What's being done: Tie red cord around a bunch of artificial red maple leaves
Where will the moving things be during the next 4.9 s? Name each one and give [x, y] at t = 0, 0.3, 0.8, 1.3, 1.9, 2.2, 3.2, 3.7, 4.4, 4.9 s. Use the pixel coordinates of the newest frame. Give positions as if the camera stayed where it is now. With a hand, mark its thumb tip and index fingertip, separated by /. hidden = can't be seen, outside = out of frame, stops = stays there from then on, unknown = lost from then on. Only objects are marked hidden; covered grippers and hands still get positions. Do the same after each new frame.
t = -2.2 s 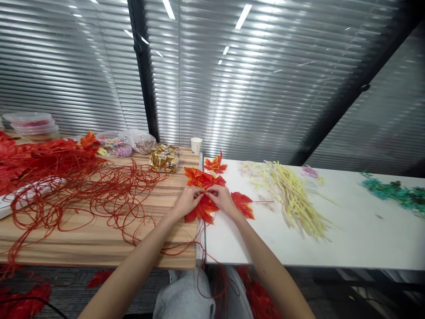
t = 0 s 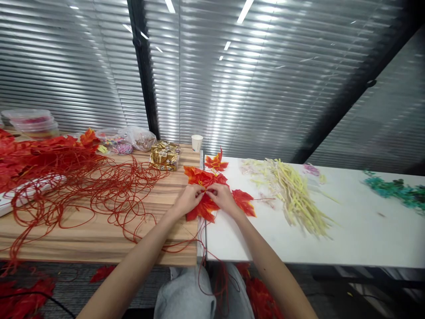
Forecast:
left hand: [201, 194]/[207, 193] [202, 194]/[207, 193] [202, 193]/[207, 193] [204, 192]/[207, 190] [203, 193]/[206, 193] [203, 192]/[206, 192] [206, 189]/[208, 187] [209, 189]/[211, 186] stops
right hand: [208, 193]/[205, 191] [208, 193]/[204, 192] [208, 192]/[205, 192] [207, 191]/[205, 191] [207, 191]/[205, 190] [207, 190]/[205, 188] [208, 187]/[207, 187] [215, 181]/[215, 179] [212, 186]/[212, 181] [212, 187]/[212, 181]

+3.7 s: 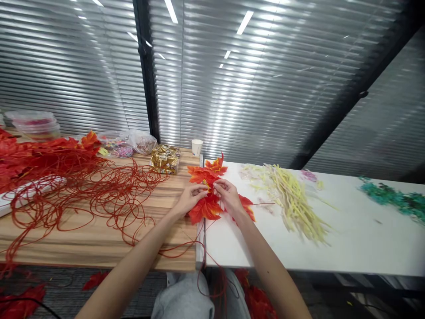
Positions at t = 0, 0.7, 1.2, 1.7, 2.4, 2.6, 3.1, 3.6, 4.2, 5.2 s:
left hand: [209, 193]/[210, 190] [209, 192]/[210, 188] [210, 193]/[211, 190] [210, 193]/[211, 191] [210, 197]/[214, 195] [210, 197]/[213, 194] [209, 196]/[213, 194] [208, 200]/[212, 199] stops
right hand: [214, 185]/[215, 183] [212, 190]/[212, 185] [212, 191]/[212, 186] [212, 191]/[211, 186] [212, 192]/[211, 187] [212, 192]/[211, 187] [212, 193]/[211, 188] [209, 196]/[207, 192] stops

